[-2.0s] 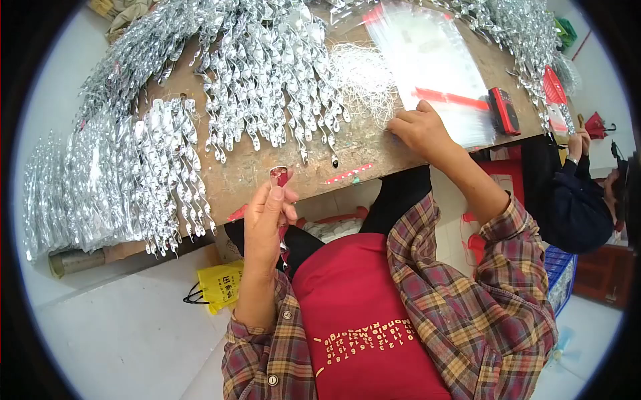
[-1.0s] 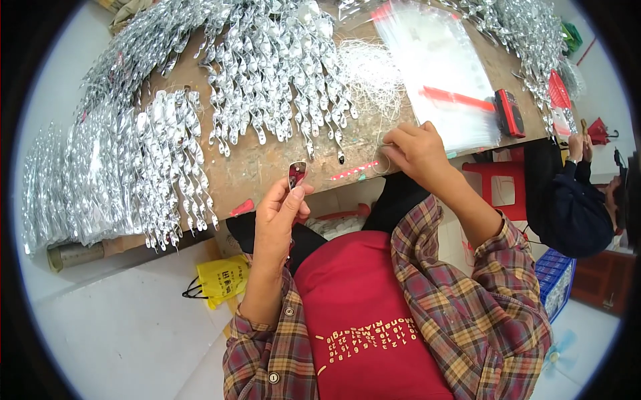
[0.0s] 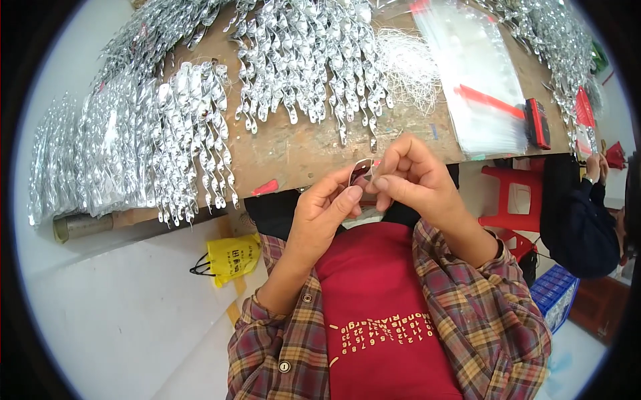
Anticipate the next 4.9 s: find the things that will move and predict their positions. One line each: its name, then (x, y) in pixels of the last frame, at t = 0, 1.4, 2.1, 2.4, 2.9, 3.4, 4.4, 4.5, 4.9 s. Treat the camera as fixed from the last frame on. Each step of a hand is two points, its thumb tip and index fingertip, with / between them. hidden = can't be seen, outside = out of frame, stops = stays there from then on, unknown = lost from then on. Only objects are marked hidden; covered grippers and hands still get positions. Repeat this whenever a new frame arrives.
silver twisted spiral strip: (356, 177) (361, 176) (360, 175) (361, 182) (363, 191) (366, 181) stops
thin white string: (373, 170) (379, 169) (377, 170) (373, 174) (371, 177) (372, 167) (359, 173) stops
left hand: (355, 189)/(360, 169) (356, 192)/(366, 176) (355, 190)/(364, 175) (361, 195)/(365, 173) (358, 177)/(364, 171) (355, 176)/(365, 164) (353, 177)/(357, 165) (357, 183)/(359, 167) (353, 177)/(355, 172)
right hand: (382, 182)/(390, 170) (395, 172)/(394, 150) (394, 177)/(394, 155) (386, 182)/(384, 158) (380, 185)/(377, 170) (382, 176)/(377, 157) (382, 171)/(375, 160) stops

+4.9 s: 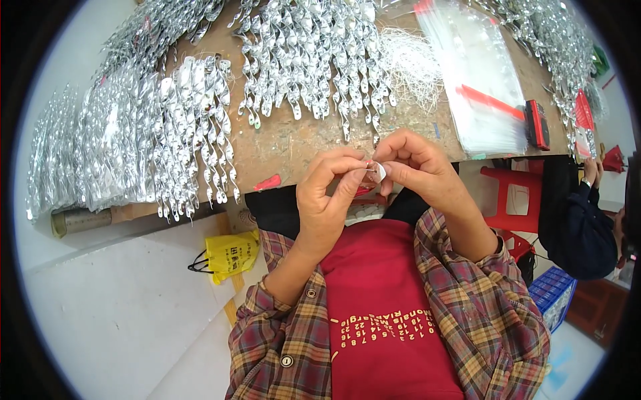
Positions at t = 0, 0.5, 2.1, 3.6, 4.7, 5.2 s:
silver twisted spiral strip: (374, 175) (369, 173) (290, 233) (294, 225) (288, 238) (289, 236)
thin white string: (369, 168) (383, 159) (382, 173) (367, 175) (371, 182) (377, 172)
left hand: (358, 172)/(360, 167) (379, 179)/(372, 143) (360, 190)/(362, 183) (358, 181)/(360, 180) (359, 183)/(362, 181) (364, 186)/(366, 178)
right hand: (387, 166)/(379, 157) (394, 146)/(389, 145) (400, 159)/(393, 149) (377, 174)/(375, 166) (378, 183)/(377, 176) (391, 168)/(392, 163)

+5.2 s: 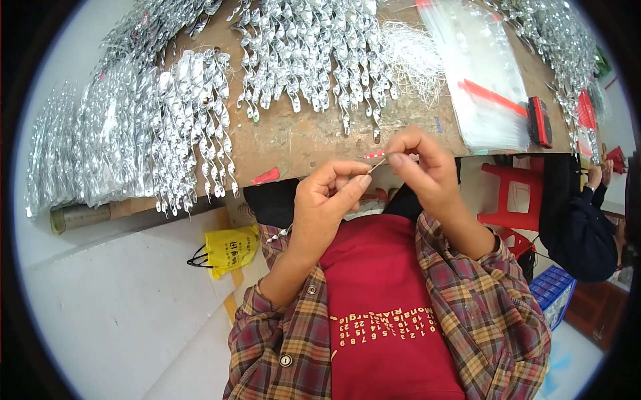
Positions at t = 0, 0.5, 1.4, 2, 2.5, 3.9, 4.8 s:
silver twisted spiral strip: (286, 231) (273, 238) (164, 150) hidden hidden hidden hidden
silver twisted spiral strip: (372, 90) (372, 90) (372, 90) (369, 87) (377, 114) (349, 181) (346, 166)
thin white string: (377, 166) (365, 176) hidden hidden hidden hidden hidden
left hand: (364, 180)/(365, 172) (352, 178)/(359, 176) (183, 110)/(169, 97) (311, 164)/(311, 141) (357, 148)/(352, 125) (354, 188)/(356, 168) (345, 181)/(347, 160)
right hand: (391, 162)/(392, 157) (377, 168)/(377, 168) (433, 115)/(425, 106) (366, 78)/(374, 81) (390, 114)/(393, 123) (439, 112)/(439, 109) (429, 133)/(429, 127)

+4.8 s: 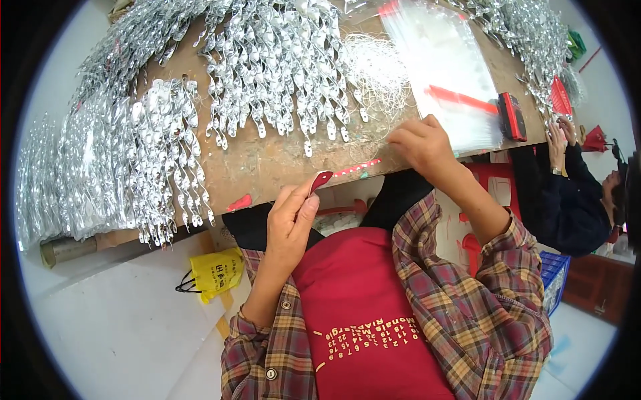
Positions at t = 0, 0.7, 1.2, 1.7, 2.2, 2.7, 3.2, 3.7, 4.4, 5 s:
silver twisted spiral strip: (314, 188) (318, 190) (327, 186) (323, 187) (318, 195) (317, 195) (327, 201) (320, 206) (254, 243) (252, 261)
thin white string: hidden (371, 135) (363, 165) (343, 177) (342, 179) (342, 177) (332, 188) (329, 186) (326, 185) (338, 194)
left hand: (315, 201)/(315, 180) (318, 204)/(320, 184) (326, 203)/(327, 179) (324, 207)/(322, 181) (329, 208)/(325, 179) (327, 210)/(322, 180) (328, 209)/(329, 188) (320, 188)/(321, 185) (292, 227)/(300, 200) (331, 217)/(338, 200)
right hand: (397, 144)/(395, 139) (375, 131)/(379, 131) (376, 158)/(377, 159) (359, 181)/(361, 171) (357, 183)/(361, 173) (357, 179)/(361, 167) (351, 191)/(341, 179) (335, 192)/(327, 188) (371, 149)/(366, 152) (349, 179)/(345, 182)

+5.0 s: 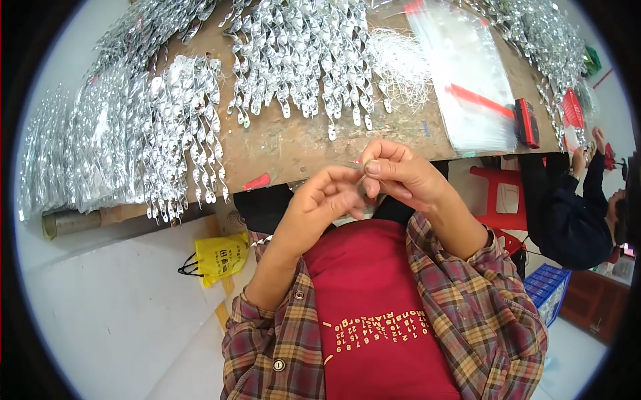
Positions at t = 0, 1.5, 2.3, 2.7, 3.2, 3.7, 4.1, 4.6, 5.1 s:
silver twisted spiral strip: (268, 239) (275, 229) (277, 228) (268, 241) (274, 237) (274, 236) (228, 191) (185, 141) hidden
thin white string: (361, 178) (353, 171) (348, 178) (351, 178) (352, 179) (367, 172) (348, 173) hidden hidden
left hand: (352, 200)/(359, 184) (341, 178)/(345, 171) (340, 184)/(341, 178) (344, 182)/(348, 180) (345, 182)/(348, 180) (354, 188)/(355, 176) (331, 187)/(340, 179) (192, 137)/(185, 121) (233, 151)/(225, 129)
right hand: (374, 163)/(369, 167) (360, 172)/(359, 170) (359, 178)/(360, 173) (365, 180)/(362, 175) (364, 183)/(363, 174) (381, 158)/(379, 159) (371, 162)/(367, 162) (416, 116)/(408, 112) (413, 109)/(413, 104)

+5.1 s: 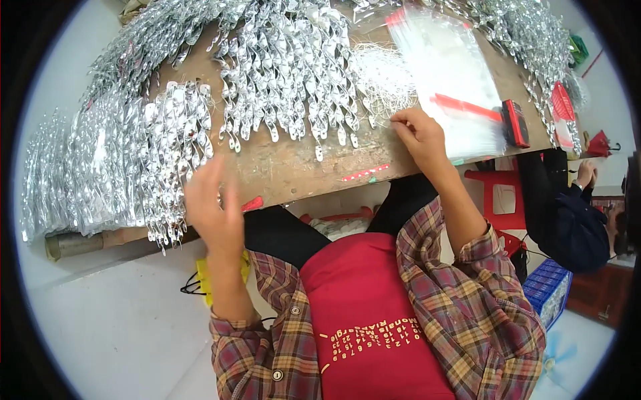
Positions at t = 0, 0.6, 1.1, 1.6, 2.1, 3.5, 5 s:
silver twisted spiral strip: (362, 89) (379, 140) (262, 218) (289, 182) (321, 194) (337, 202) (279, 235)
thin white string: hidden hidden hidden (395, 119) (363, 181) (347, 188) (347, 182)
left hand: (225, 179)/(216, 158) (292, 182)/(289, 162) (210, 172)/(222, 155) (287, 186)/(296, 175) (331, 202)/(328, 183) (336, 191)/(340, 185) (317, 216)/(325, 191)
right hand: (397, 123)/(396, 117) (394, 157)/(393, 162) (401, 150)/(402, 147) (407, 127)/(403, 121) (380, 183)/(377, 180) (362, 192)/(353, 184) (384, 153)/(379, 155)

